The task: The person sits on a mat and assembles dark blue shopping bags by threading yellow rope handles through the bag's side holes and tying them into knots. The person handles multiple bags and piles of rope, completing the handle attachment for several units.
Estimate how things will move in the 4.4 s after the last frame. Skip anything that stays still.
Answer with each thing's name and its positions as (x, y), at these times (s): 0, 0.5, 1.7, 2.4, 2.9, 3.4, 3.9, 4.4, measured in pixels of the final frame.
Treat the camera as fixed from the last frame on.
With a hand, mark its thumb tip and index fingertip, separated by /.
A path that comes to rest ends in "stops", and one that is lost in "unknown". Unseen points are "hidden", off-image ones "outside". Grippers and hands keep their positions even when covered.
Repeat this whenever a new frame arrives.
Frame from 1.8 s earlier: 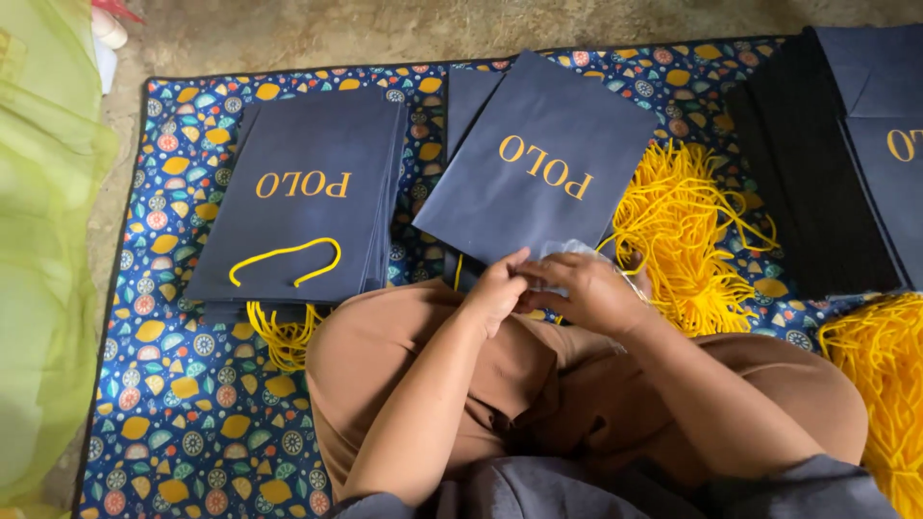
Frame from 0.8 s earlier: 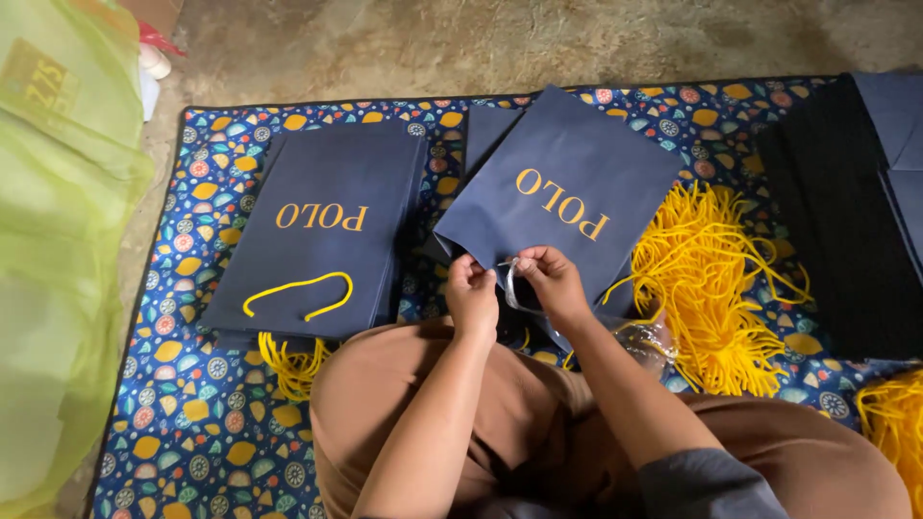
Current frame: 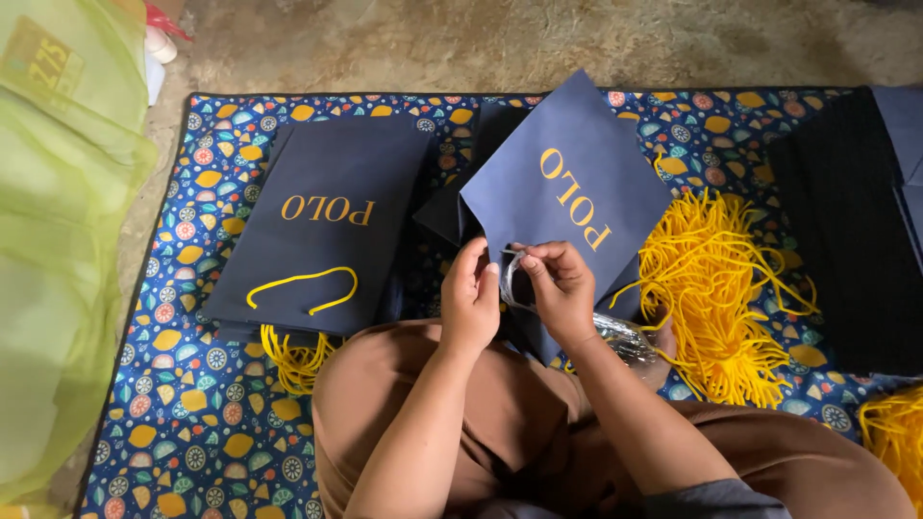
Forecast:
dark blue POLO paper bag: (564, 199) (566, 200) (549, 209) (550, 212) (547, 215) (554, 228) (574, 220) (595, 220)
yellow rope handle: hidden hidden hidden hidden hidden (635, 304) (603, 282) (568, 298)
clear plastic wrapper: (611, 334) (616, 336) (632, 354) (643, 358) (613, 398) (593, 436) stops
left hand: (496, 262)/(489, 235) (494, 265)/(490, 240) (471, 254)/(452, 227) (481, 250)/(462, 227) (476, 248)/(459, 224) (481, 263)/(463, 232) (517, 279)/(504, 240) (541, 298)/(529, 260)
right hand: (523, 257)/(528, 253) (514, 266)/(507, 268) (512, 307)/(510, 303) (513, 311)/(516, 302) (536, 398)/(522, 384) (616, 303)/(611, 293) (597, 269)/(597, 261) (558, 284)/(562, 276)

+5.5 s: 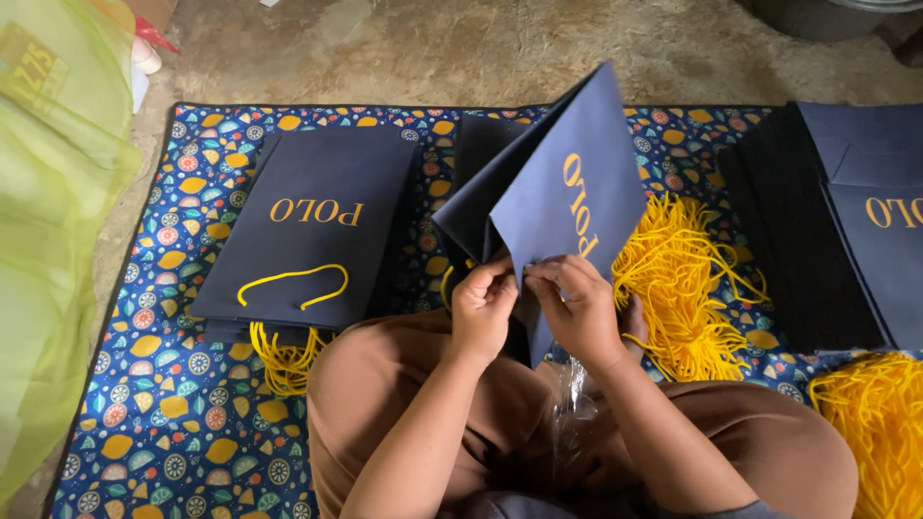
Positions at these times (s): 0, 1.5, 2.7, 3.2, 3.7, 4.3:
dark blue POLO paper bag: (562, 202) (550, 201) (523, 215) (508, 210) stops
yellow rope handle: (528, 274) (528, 282) (501, 270) (506, 262) (515, 255) (521, 256)
left hand: (517, 277)/(517, 262) (495, 270)/(496, 256) (490, 292)/(480, 271) (493, 291)/(484, 270) (511, 295)/(502, 273) (518, 299)/(508, 276)
right hand: (533, 275)/(530, 276) (518, 290)/(527, 264) (552, 314)/(557, 309) (568, 293)/(566, 294) (533, 296)/(537, 285) (540, 299)/(538, 288)

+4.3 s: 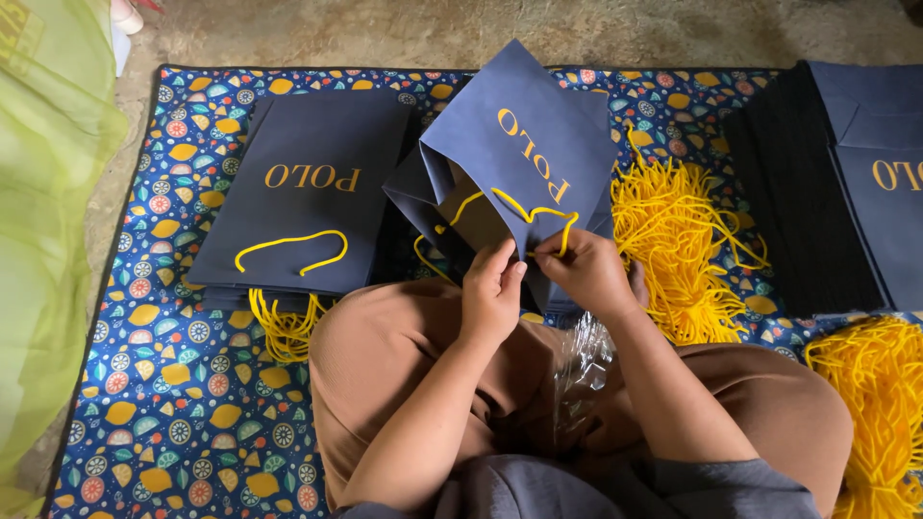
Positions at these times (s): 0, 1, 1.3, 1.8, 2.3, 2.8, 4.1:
dark blue POLO paper bag: (516, 166) (516, 167) (523, 162) (520, 167) (522, 168) (545, 174) (552, 171)
yellow rope handle: (525, 218) (525, 216) (535, 220) (530, 216) (529, 206) (545, 203) (557, 214)
left hand: (521, 262)/(512, 238) (521, 265)/(508, 237) (527, 268)/(522, 239) (520, 264)/(519, 238) (516, 254)/(506, 230) (526, 251)/(520, 222) (530, 256)/(536, 234)
right hand: (543, 261)/(542, 250) (536, 256)/(557, 239) (544, 264)/(559, 246) (540, 260)/(558, 245) (536, 251)/(536, 242) (540, 246)/(543, 241) (546, 260)/(564, 248)

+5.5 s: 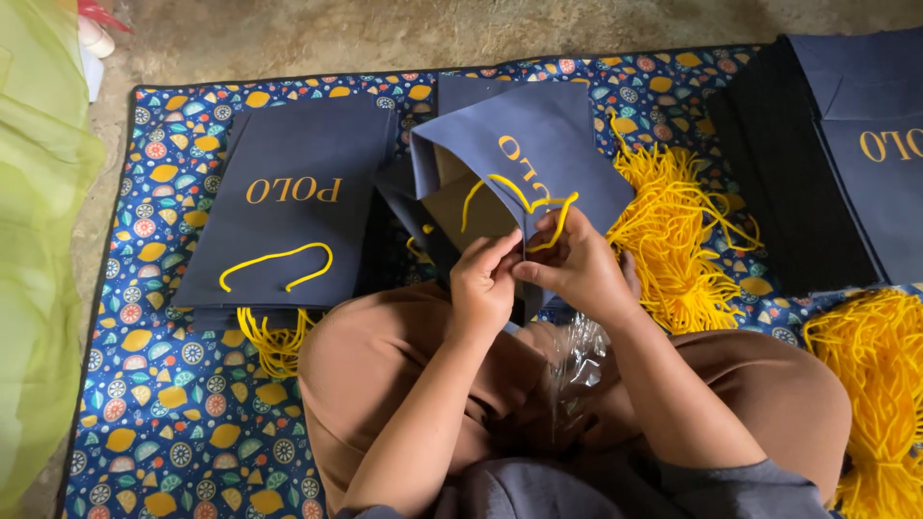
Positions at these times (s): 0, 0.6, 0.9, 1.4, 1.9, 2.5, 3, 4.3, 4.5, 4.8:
dark blue POLO paper bag: (519, 176) (518, 178) (517, 178) (518, 178) (517, 179) (527, 181) (532, 186) stops
yellow rope handle: (528, 206) (525, 207) (524, 208) (524, 210) (520, 209) (536, 228) (487, 241) (485, 248) (491, 242) (492, 244)
left hand: (514, 253)/(522, 230) (515, 251)/(523, 228) (516, 252)/(521, 225) (511, 258)/(517, 225) (503, 260)/(504, 219) (425, 257)/(435, 239) (486, 271)/(493, 260) (491, 267)/(492, 269) (489, 272)/(488, 269) (492, 269)/(495, 263)
right hand: (515, 273)/(538, 230) (529, 265)/(546, 225) (526, 268)/(544, 226) (520, 271)/(537, 232) (523, 268)/(537, 229) (535, 261)/(542, 210) (494, 283)/(485, 266) (491, 290)/(485, 281) (501, 261)/(493, 259) (496, 261)/(499, 252)

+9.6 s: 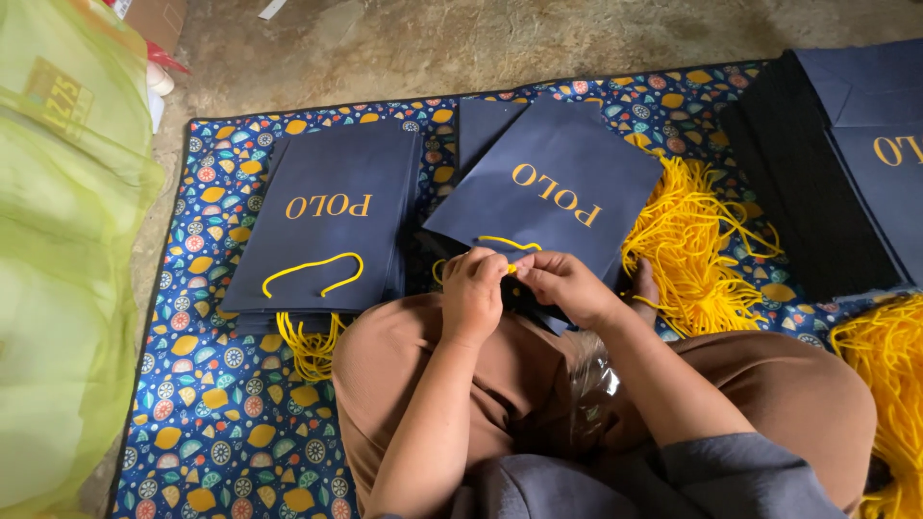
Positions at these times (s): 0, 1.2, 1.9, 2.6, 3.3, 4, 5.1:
yellow rope handle: (516, 247) (516, 251) (519, 251) (526, 236) (528, 247) (523, 247) (512, 267)
left hand: (500, 265)/(502, 273) (512, 289)/(513, 285) (515, 285)/(508, 279) (489, 273)/(476, 261) (493, 257)/(493, 250) (501, 280)/(504, 273) (504, 271)/(500, 265)
right hand: (516, 270)/(511, 270) (519, 281)/(513, 271) (522, 280)/(514, 271) (539, 255)/(531, 256) (525, 299)/(518, 286) (509, 266)/(513, 254) (516, 261)/(514, 265)

